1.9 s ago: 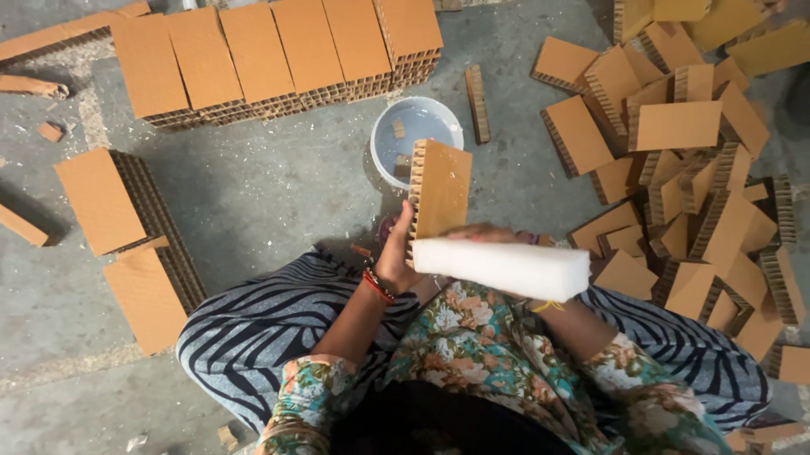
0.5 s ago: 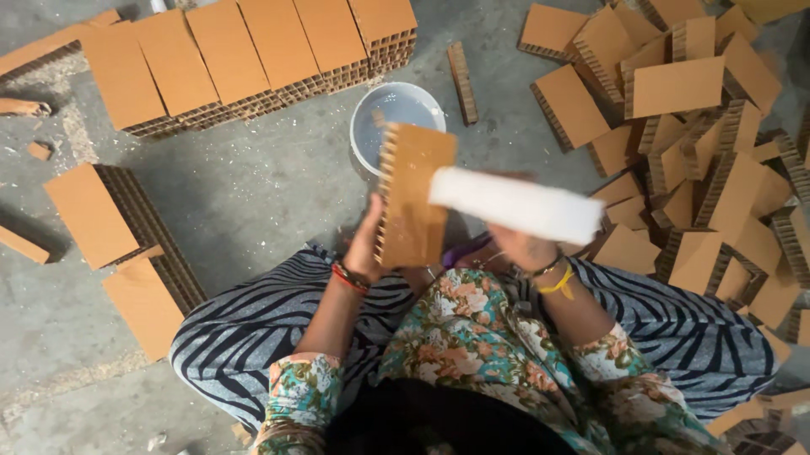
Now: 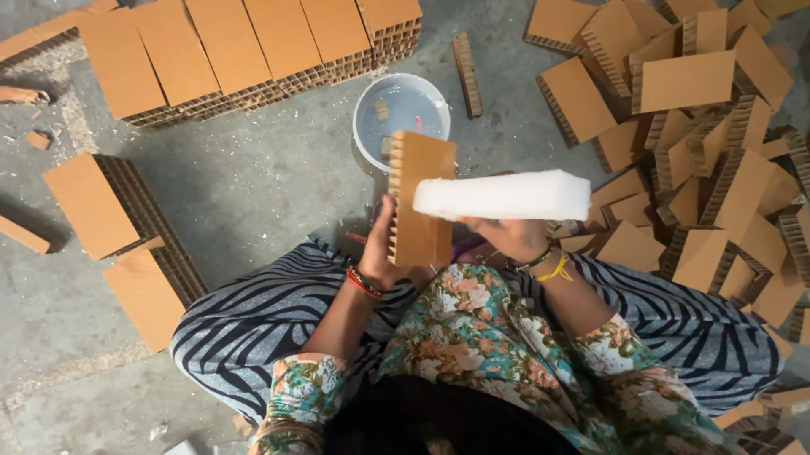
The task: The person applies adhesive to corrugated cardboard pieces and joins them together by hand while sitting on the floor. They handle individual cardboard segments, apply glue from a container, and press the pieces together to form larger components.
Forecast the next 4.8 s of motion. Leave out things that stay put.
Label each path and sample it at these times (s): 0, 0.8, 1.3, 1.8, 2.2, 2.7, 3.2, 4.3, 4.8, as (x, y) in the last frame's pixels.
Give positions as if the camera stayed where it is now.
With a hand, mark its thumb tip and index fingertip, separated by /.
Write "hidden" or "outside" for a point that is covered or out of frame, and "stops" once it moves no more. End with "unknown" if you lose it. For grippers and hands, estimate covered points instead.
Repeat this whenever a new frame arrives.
white foam block: (502, 197) (476, 162) (444, 188) (473, 175) stops
honeycomb cardboard piece: (420, 198) (403, 159) (327, 163) (340, 166) (355, 174) (366, 183) (373, 169) (391, 195) (392, 197)
honeycomb cardboard piece: (576, 101) (576, 101) (576, 101) (576, 101) (566, 98) (539, 137) (418, 161) (415, 191) (415, 193)
left hand: (384, 194)/(429, 202) (405, 216)/(377, 167) (315, 190)/(342, 166) (320, 192)/(350, 174) (332, 198)/(361, 187) (345, 204)/(374, 194) (393, 210)/(365, 158) (419, 238)/(378, 173) (417, 235)/(381, 172)
right hand: (464, 217)/(464, 197) (509, 170)/(490, 159) (459, 170)/(455, 159) (465, 194)/(468, 170) (555, 151)/(569, 120) (533, 175)/(552, 140) (447, 246)/(446, 165) (439, 256)/(432, 182) (435, 254)/(428, 184)

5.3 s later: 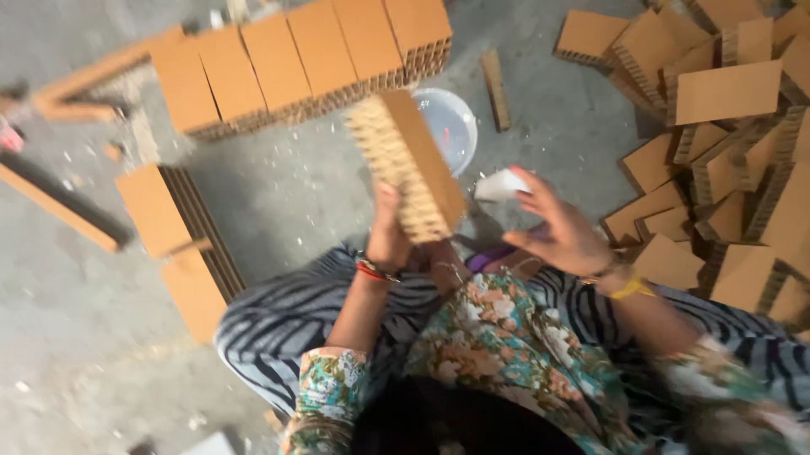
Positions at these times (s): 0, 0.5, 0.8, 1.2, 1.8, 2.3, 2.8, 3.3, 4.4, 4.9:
white foam block: (501, 186) (501, 186) (501, 186) (501, 186) (501, 186) (501, 186) (501, 186) (501, 186) (569, 150) (454, 140)
honeycomb cardboard piece: (392, 173) (343, 1) (343, 11) (346, 13) (363, 29) stops
honeycomb cardboard piece: (418, 162) outside (340, 3) (344, 5) (361, 22) stops
honeycomb cardboard piece: hidden hidden hidden hidden hidden hidden (705, 174) (635, 93) (274, 157) (301, 154)
left hand: (388, 187)/(401, 159) (378, 11)/outside (380, 22)/(322, 2) (384, 19)/(329, 2) (344, 24)/(327, 17) (261, 38)/(272, 6) (344, 200)/(334, 188) (456, 239)/(444, 194) (287, 167)/(270, 152) (281, 164)/(310, 151)
right hand: (510, 240)/(520, 168) (592, 255)/(601, 216) (588, 248)/(596, 210) (579, 249)/(587, 212) (580, 252)/(586, 212) (602, 246)/(612, 207) (682, 188)/(685, 171) (646, 172)/(662, 165) (532, 157)/(541, 147) (450, 155)/(444, 137)

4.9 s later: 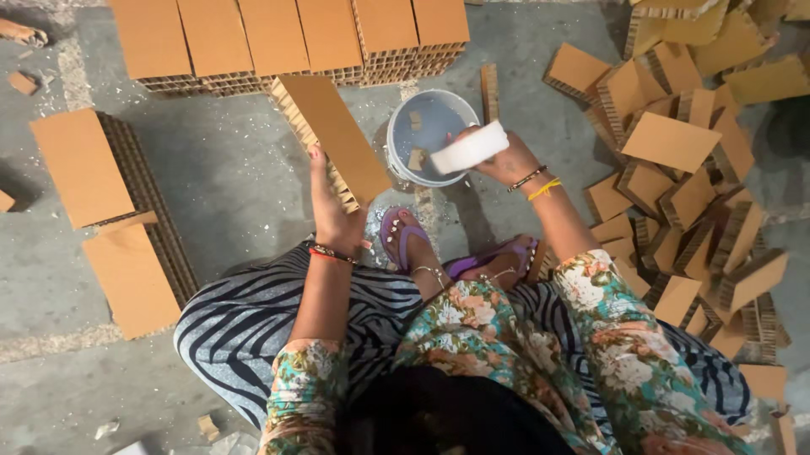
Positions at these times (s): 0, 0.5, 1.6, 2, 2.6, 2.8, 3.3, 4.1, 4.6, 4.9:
white foam block: (470, 148) (483, 132) (542, 209) (557, 183) (558, 211) (522, 248) (569, 180) (528, 230) (539, 230) (530, 218)
honeycomb cardboard piece: (330, 142) (340, 147) (462, 219) (459, 235) (442, 201) (420, 183) (458, 218) (416, 185) (418, 171) (419, 181)
left hand: (309, 150)/(339, 140) (325, 155)/(351, 145) (436, 213)/(463, 219) (432, 214)/(462, 226) (406, 195)/(444, 201) (383, 184)/(428, 185) (438, 216)/(459, 212) (389, 192)/(418, 186) (416, 219)/(395, 173) (415, 226)/(407, 181)
right hand: (465, 162)/(462, 144) (479, 157)/(491, 131) (487, 224)/(495, 204) (492, 192)/(501, 173) (504, 218)/(510, 202) (477, 252)/(485, 234) (506, 180)/(518, 171) (475, 241)/(479, 224) (490, 249)/(485, 228) (478, 226)/(480, 225)

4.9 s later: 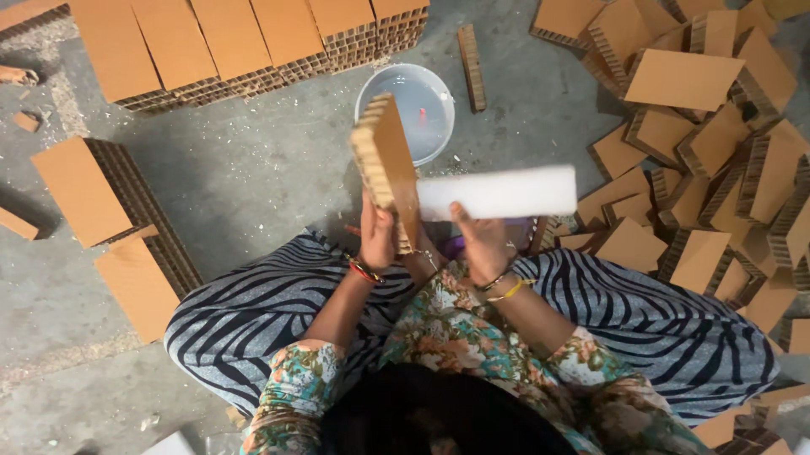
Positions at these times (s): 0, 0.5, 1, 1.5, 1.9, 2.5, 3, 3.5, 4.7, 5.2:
white foam block: (496, 195) (506, 200) (512, 158) (468, 187) (456, 176) (484, 165) stops
honeycomb cardboard piece: (385, 167) (416, 173) (380, 164) (328, 151) (339, 153) (336, 154) (343, 155) (404, 185) (426, 213) (426, 211)
honeycomb cardboard piece: (630, 212) (630, 212) (630, 212) (630, 212) (630, 212) (639, 203) (626, 210) (532, 191) (456, 211) (453, 211)
left hand: (381, 214)/(376, 169) (421, 230)/(404, 174) (345, 178)/(383, 167) (334, 190)/(318, 159) (296, 170)/(343, 153) (301, 169)/(344, 143) (308, 167)/(351, 146) (389, 205)/(389, 174) (442, 234)/(417, 176) (439, 232)/(419, 177)
right hand: (456, 207)/(462, 205) (475, 206)/(460, 207) (495, 146)/(495, 131) (484, 162)/(481, 152) (453, 186)/(460, 167) (618, 198)/(638, 182) (603, 208)/(621, 190) (540, 189)/(537, 121) (461, 248)/(465, 169) (456, 248)/(461, 171)

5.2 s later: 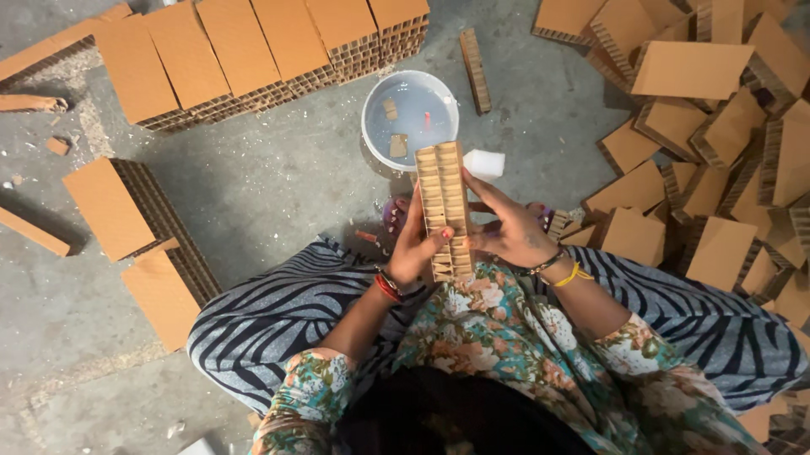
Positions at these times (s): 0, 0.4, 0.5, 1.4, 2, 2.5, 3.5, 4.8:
honeycomb cardboard piece: (433, 212) (435, 182) (443, 179) (263, 22) (297, 15) (298, 32) stops
honeycomb cardboard piece: (456, 210) (447, 179) (442, 174) (257, 9) (293, 3) (295, 24) stops
honeycomb cardboard piece: (632, 241) (632, 241) (632, 241) (632, 241) (632, 241) (632, 241) (645, 224) (337, 191)
left hand: (447, 232)/(426, 180) (399, 193)/(419, 176) (400, 192)/(399, 166) (298, 30)/(225, 22) (329, 19)/(256, 2) (355, 19)/outside (423, 206)/(402, 180) (296, 183)/(346, 151)
right hand: (463, 246)/(464, 171) (470, 228)/(462, 184) (457, 227)/(467, 183) (540, 257)/(541, 230) (534, 248)/(536, 224) (575, 239)/(572, 222) (649, 212)/(655, 192) (468, 187)/(481, 165)

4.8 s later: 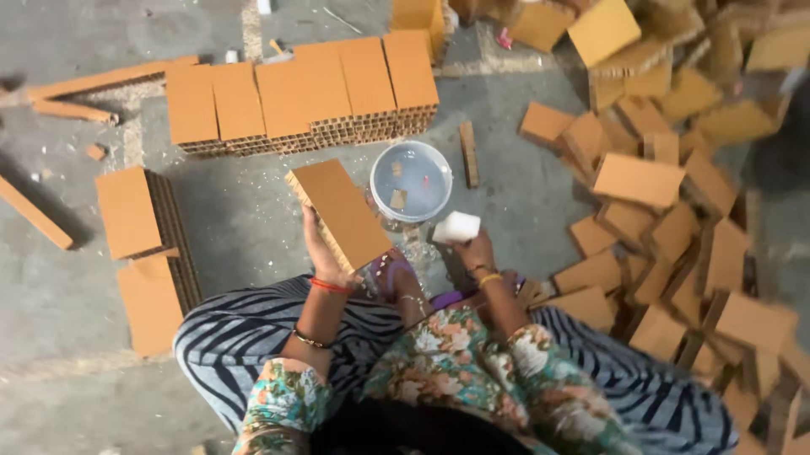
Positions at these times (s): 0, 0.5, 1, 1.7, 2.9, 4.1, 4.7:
white foam block: (457, 227) (475, 181) (458, 157) (486, 211) (492, 314) (479, 282) (473, 257)
honeycomb cardboard piece: (339, 216) (335, 198) (329, 198) (382, 221) (405, 230) (390, 229) (405, 251)
left hand: (302, 205)/(350, 187) (294, 200)/(333, 176) (290, 199)/(332, 179) (352, 211)/(390, 208) (372, 218)/(413, 221) (362, 217)/(397, 214) (377, 233)/(412, 235)
right hand: (447, 242)/(461, 224) (463, 202)/(469, 183) (434, 183)/(442, 165) (448, 234)/(462, 204) (452, 327)/(447, 309) (444, 290)/(451, 269) (432, 270)/(436, 251)

